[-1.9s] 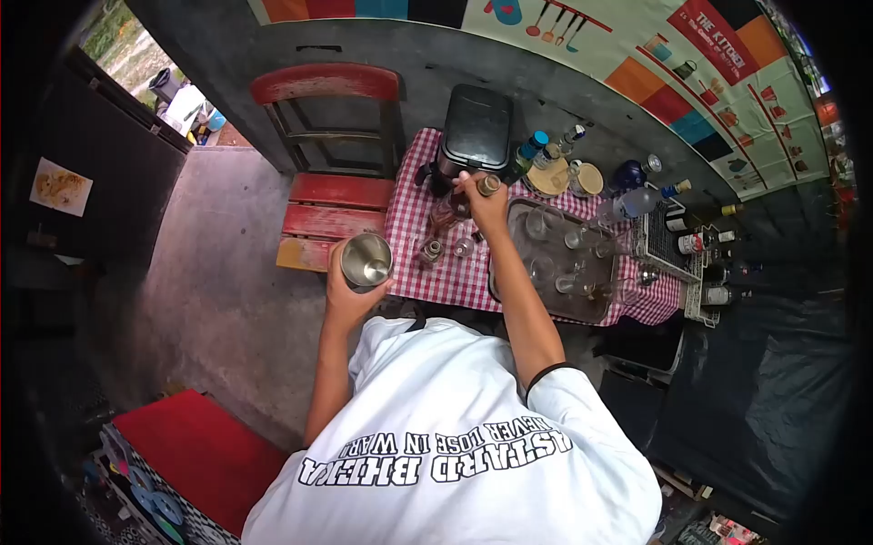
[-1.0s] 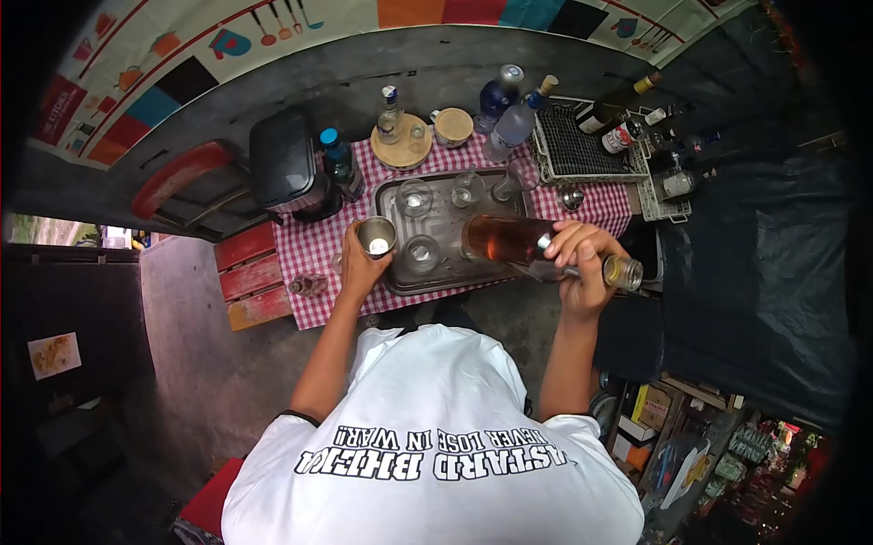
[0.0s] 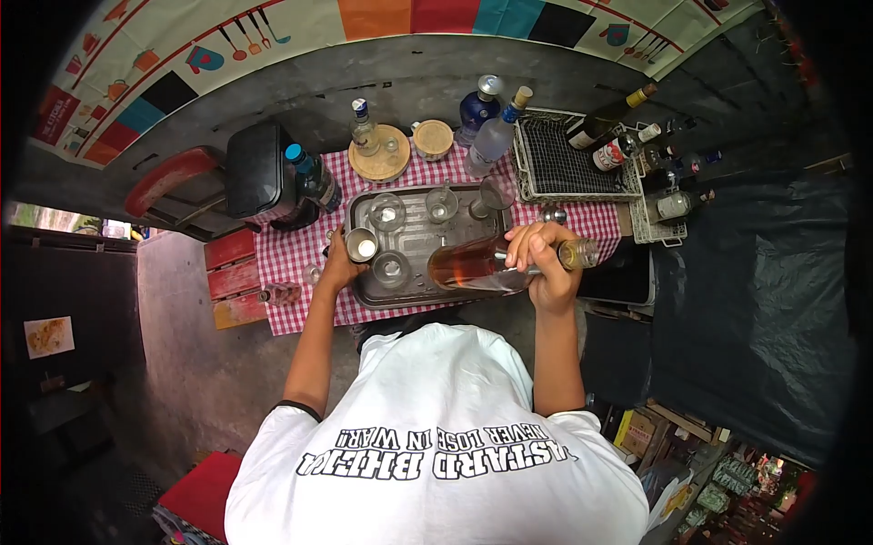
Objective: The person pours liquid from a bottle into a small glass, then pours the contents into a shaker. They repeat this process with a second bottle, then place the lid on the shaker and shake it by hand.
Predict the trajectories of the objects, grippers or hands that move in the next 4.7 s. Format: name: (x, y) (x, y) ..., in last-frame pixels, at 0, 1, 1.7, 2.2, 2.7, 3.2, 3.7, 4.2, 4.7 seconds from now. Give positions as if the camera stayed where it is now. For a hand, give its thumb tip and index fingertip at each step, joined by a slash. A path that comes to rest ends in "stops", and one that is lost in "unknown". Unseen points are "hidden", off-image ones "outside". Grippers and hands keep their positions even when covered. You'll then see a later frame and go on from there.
glass bottle of amber liquor: (494, 264) (354, 324) (252, 333) (205, 341) (203, 345) (226, 335) (268, 330) (290, 323) (309, 326)
small clear shot glass: (311, 274) (311, 274) (311, 274) (311, 274) (317, 274) (312, 299) (336, 306) (383, 292) (400, 296)
left hand: (367, 267)/(342, 223) (329, 289)/(303, 263) (289, 359)/(263, 298) (229, 369)/(205, 331) (223, 374)/(203, 334) (237, 369)/(221, 321) (266, 367)/(253, 308) (281, 361)/(269, 301) (299, 365)/(290, 310)
right hand: (532, 236)/(530, 260) (359, 300)/(374, 319) (206, 334)/(221, 326) (318, 292)/(315, 254) (321, 285)/(317, 260) (308, 310)/(311, 285) (334, 324)/(331, 283) (378, 312)/(371, 271) (395, 317)/(383, 278)

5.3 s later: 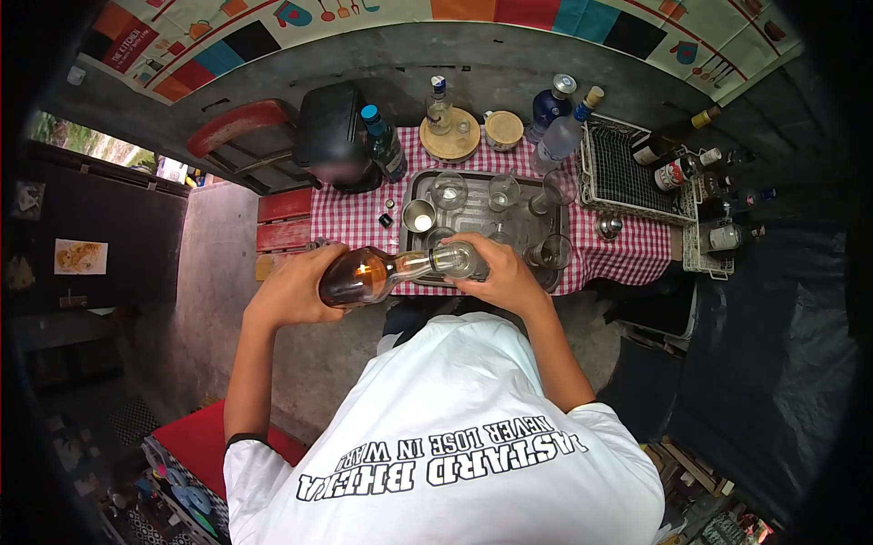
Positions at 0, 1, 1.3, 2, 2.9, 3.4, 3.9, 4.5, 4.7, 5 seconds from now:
glass bottle of amber liquor: (363, 275) (367, 274) (365, 274) (295, 231) (280, 203) (321, 213) stops
small clear shot glass: (462, 260) (468, 261) (466, 260) (407, 230) (386, 233) (388, 218) (391, 216) (414, 218) (421, 216) (422, 213)
left hand: (343, 314)/(348, 256) (345, 313)/(352, 254) (343, 311)/(349, 253) (304, 273)/(286, 214) (299, 218)/(275, 192) (331, 227)/(318, 198) stops
right hand: (453, 281)/(450, 241) (457, 282)/(454, 242) (455, 282)/(453, 242) (390, 258)/(399, 210) (378, 246)/(394, 224) (381, 232)/(396, 210) (384, 230)/(401, 205) (409, 232)/(423, 198) (415, 232)/(431, 197) (417, 229)/(434, 190)

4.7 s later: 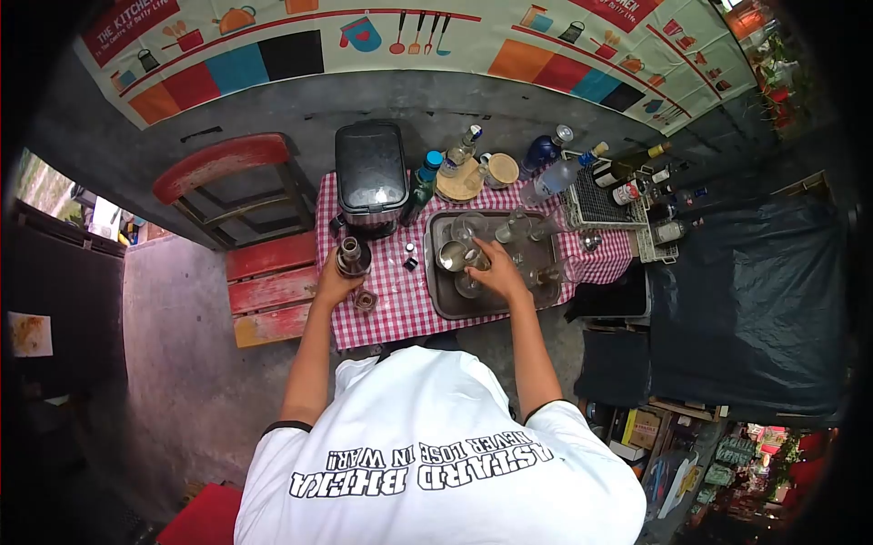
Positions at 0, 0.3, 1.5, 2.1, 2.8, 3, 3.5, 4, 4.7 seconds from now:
glass bottle of amber liquor: (353, 258) (353, 258) (353, 259) (322, 244) (435, 277) (480, 284) (507, 296) (522, 299) (520, 298)
small clear shot glass: (476, 256) (478, 254) (471, 257) (488, 245) (539, 249) (559, 259) (584, 266) (582, 274) (579, 273)
left hand: (367, 277)/(351, 250) (367, 277)/(351, 249) (371, 276)/(352, 242) (347, 269)/(320, 241) (464, 313)/(419, 258) (489, 323)/(468, 262) (506, 331)/(492, 277) (518, 333)/(508, 284) (515, 335)/(504, 282)
right hand: (468, 271)/(475, 238) (471, 269)/(477, 232) (461, 272)/(469, 236) (479, 260)/(487, 218) (528, 273)/(530, 227) (552, 282)/(553, 239) (580, 284)/(577, 249) (582, 294)/(575, 260) (577, 291)/(572, 258)

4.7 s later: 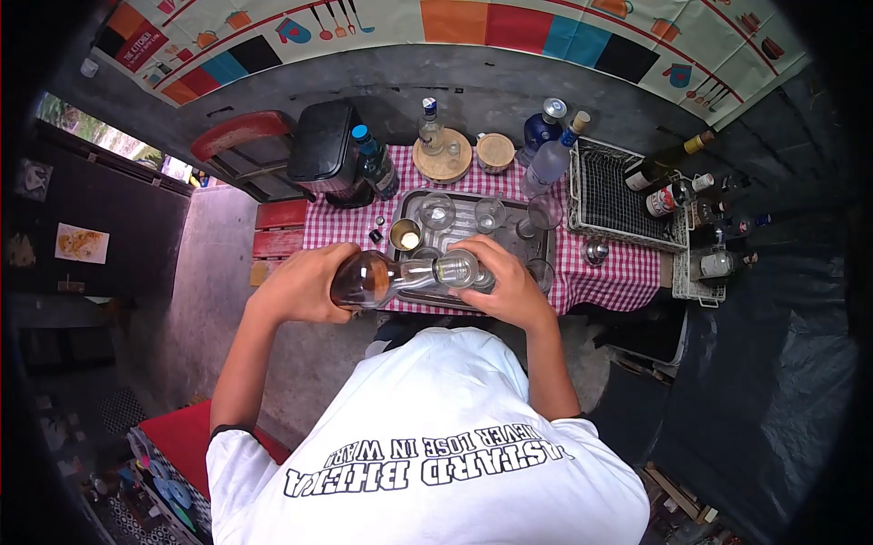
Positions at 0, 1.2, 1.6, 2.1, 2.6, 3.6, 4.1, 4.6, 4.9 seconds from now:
glass bottle of amber liquor: (371, 279) (372, 283) (372, 285) (368, 285) (355, 282) (292, 266) (272, 266) (266, 262) (254, 224)
small clear shot glass: (462, 270) (464, 274) (464, 276) (461, 275) (446, 274) (363, 268) (336, 276) (308, 276) (307, 262)
left hand: (346, 315)/(355, 258) (346, 318)/(353, 266) (346, 320)/(353, 267) (343, 321)/(350, 271) (328, 317)/(336, 267) (254, 295)/(268, 251) (237, 294)/(252, 251) (240, 291)/(254, 244) (250, 254)/(246, 205)
right hand: (457, 293)/(452, 248) (457, 295)/(454, 253) (456, 297)/(454, 256) (454, 298)/(451, 256) (439, 296)/(438, 253) (352, 289)/(356, 248) (327, 294)/(329, 255) (298, 295)/(303, 251) (295, 283)/(304, 240)

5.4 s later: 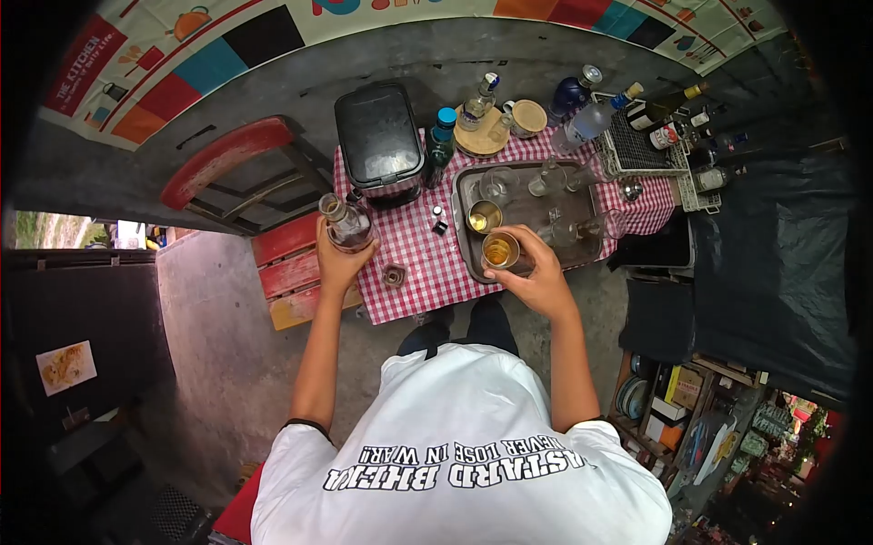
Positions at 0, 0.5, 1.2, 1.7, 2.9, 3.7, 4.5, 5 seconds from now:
glass bottle of amber liquor: (348, 226) (370, 225) (373, 235) (371, 234) (371, 234) (371, 234) (374, 232) (327, 240)
small clear shot glass: (502, 251) (499, 245) (518, 229) (509, 212) (503, 205) (503, 262) (509, 269) (519, 251)
left hand: (378, 242)/(343, 212) (393, 239)/(363, 216) (389, 253)/(356, 227) (395, 310)/(376, 295) (408, 303)/(382, 294) (376, 259)/(345, 229) (394, 248)/(371, 220) (353, 246)/(327, 230)
right hand: (488, 273)/(494, 232) (485, 264)/(495, 229) (506, 245)/(513, 212) (507, 228)/(502, 199) (500, 218)/(498, 193) (493, 273)/(504, 247) (497, 282)/(511, 255) (508, 263)/(519, 235)

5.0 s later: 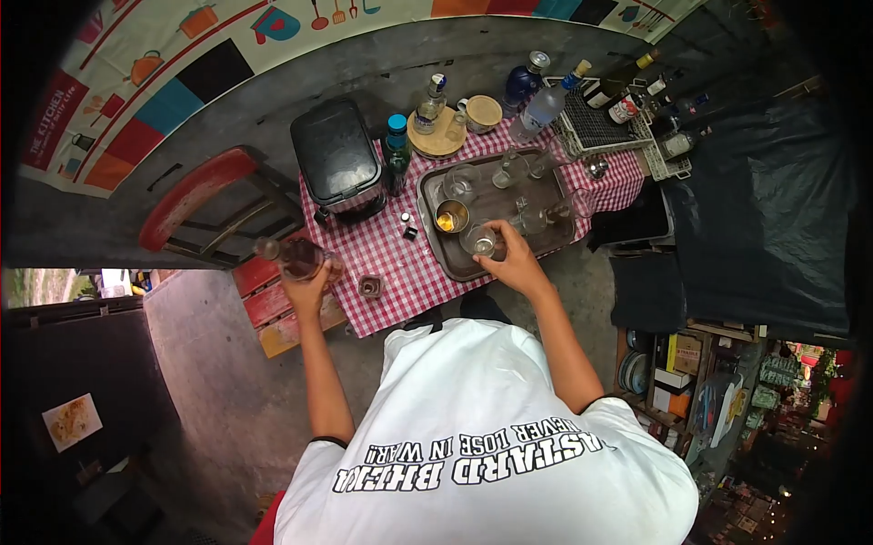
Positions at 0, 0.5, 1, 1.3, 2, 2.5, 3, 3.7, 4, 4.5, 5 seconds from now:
glass bottle of amber liquor: (300, 260) (296, 312) (441, 249) (515, 241) (528, 254) (478, 263) (425, 276) (381, 287) (367, 287) (355, 292) (348, 300)
small clear shot glass: (487, 244) (500, 203) (552, 197) (583, 202) (599, 207) (553, 218) (510, 232) (470, 253) (459, 260) (448, 265) (441, 272)
left hand: (326, 263)/(299, 251) (334, 326)/(282, 263) (490, 280)/(429, 233) (536, 275)/(496, 222) (536, 291)/(506, 235) (477, 308)/(452, 243) (416, 326)/(397, 259) (365, 332)/(353, 276) (350, 331)/(339, 276) (338, 333)/(327, 283) (334, 342)/(321, 290)
right hand: (478, 257)/(485, 228) (494, 220)/(500, 186) (548, 219)/(545, 178) (582, 225)/(573, 179) (603, 232)/(592, 187) (559, 242)/(547, 200) (512, 258)/(499, 212) (468, 277)/(458, 233) (456, 282)/(449, 238) (448, 287)/(438, 246) (442, 294)/(432, 251)

